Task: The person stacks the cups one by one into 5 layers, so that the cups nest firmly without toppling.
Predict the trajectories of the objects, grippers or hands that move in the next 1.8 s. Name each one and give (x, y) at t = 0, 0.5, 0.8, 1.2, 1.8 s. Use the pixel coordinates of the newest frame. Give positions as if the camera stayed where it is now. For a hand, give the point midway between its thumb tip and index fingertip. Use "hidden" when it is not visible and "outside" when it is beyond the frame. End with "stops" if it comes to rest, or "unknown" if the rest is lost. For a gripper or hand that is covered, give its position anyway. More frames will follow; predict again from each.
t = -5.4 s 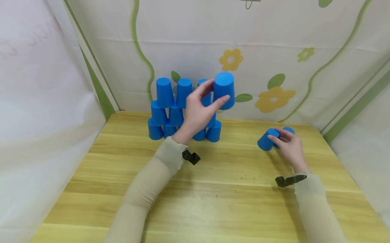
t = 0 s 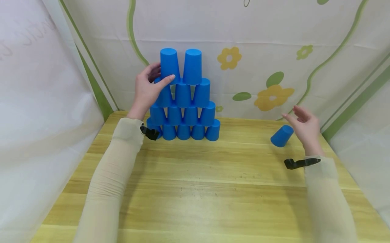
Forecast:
blue plastic cup: (282, 136) (282, 136) (282, 136) (283, 136) (287, 120)
right hand: (292, 109) (293, 129) (285, 134) (284, 135) (287, 120)

